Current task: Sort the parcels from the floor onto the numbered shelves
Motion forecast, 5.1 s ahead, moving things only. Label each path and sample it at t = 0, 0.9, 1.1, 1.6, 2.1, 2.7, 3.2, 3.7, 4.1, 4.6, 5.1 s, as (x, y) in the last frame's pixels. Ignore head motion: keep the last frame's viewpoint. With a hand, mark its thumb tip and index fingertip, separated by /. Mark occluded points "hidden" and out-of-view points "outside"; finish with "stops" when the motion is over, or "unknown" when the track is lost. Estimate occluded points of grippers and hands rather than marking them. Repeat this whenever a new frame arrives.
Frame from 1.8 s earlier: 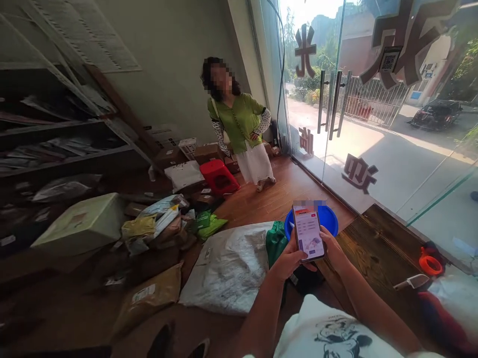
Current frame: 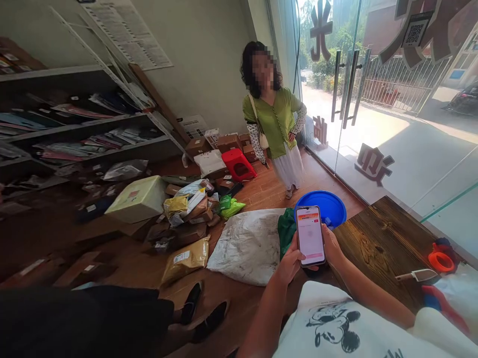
right hand: (322, 224)/(308, 232) (311, 214)/(310, 217) (307, 212)/(313, 212) (314, 214)/(315, 214) (315, 217)/(313, 216) (312, 248)/(305, 231) (309, 250)/(306, 232) (312, 247)/(307, 233) (315, 222)/(309, 222) (328, 237)/(319, 217) (326, 245)/(320, 221)

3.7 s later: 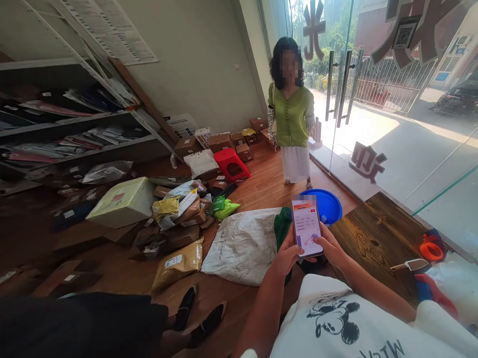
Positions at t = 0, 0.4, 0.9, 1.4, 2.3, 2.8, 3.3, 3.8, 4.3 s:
left hand: (304, 251)/(299, 216) (307, 254)/(303, 219) (305, 255)/(303, 219) (306, 257)/(303, 219) (307, 260)/(303, 221) (305, 263)/(304, 223) (305, 265)/(304, 224) (302, 255)/(306, 224) (304, 254)/(308, 223)
right hand: (312, 240)/(306, 228) (314, 217)/(307, 218) (327, 230)/(318, 212) (326, 238)/(319, 216) (323, 250)/(311, 229) (331, 243)/(324, 222) (329, 238)/(326, 217) (318, 244)/(312, 227) (321, 219)/(314, 230)

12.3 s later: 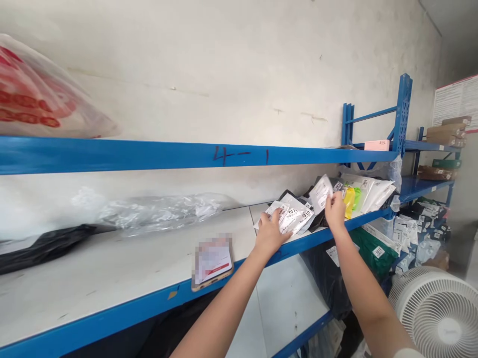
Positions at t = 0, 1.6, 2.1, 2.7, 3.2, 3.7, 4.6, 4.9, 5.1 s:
smartphone: (213, 263) (220, 264) (273, 291) (338, 351) outside outside outside outside outside
white mailer labeled 3007: (321, 193) hidden outside (261, 352) (276, 343) (276, 344) (276, 343) (274, 347) (271, 351)
right hand: (329, 196)/(330, 200) (180, 305)/(224, 245) (251, 339)/(268, 277) outside/(343, 332) outside/(337, 334) outside/(335, 330) outside/(332, 329) outside/(333, 333) outside/(330, 333)

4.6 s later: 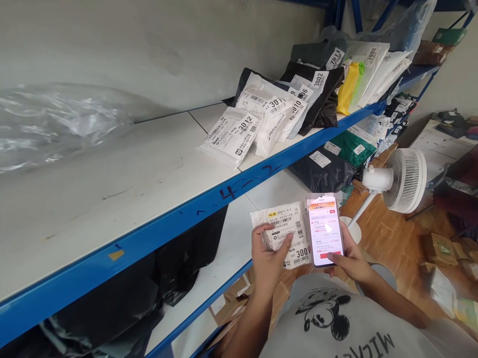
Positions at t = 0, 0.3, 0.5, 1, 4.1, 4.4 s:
smartphone: (325, 231) (325, 233) (323, 235) (302, 256) hidden hidden
white mailer labeled 3007: (282, 237) (282, 240) (280, 243) (248, 283) hidden hidden
left hand: (289, 233)/(272, 231) (289, 235)/(272, 233) (286, 238)/(269, 236) (254, 278)/(232, 280) unknown
right hand: (326, 257)/(326, 214) (326, 258)/(328, 216) (324, 261)/(325, 217) (303, 289)/(304, 231) unknown

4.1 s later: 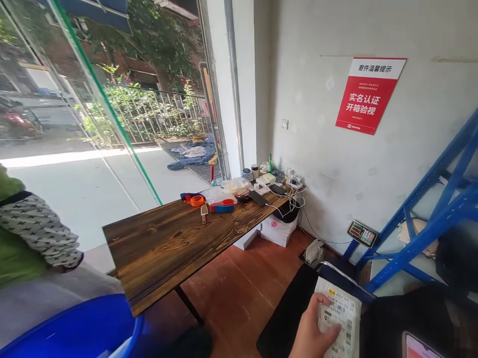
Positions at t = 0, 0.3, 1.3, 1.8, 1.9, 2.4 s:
white mailer labeled 3007: (338, 318) outside hidden hidden hidden hidden
left hand: (341, 331)/(328, 311) outside/(395, 346) unknown

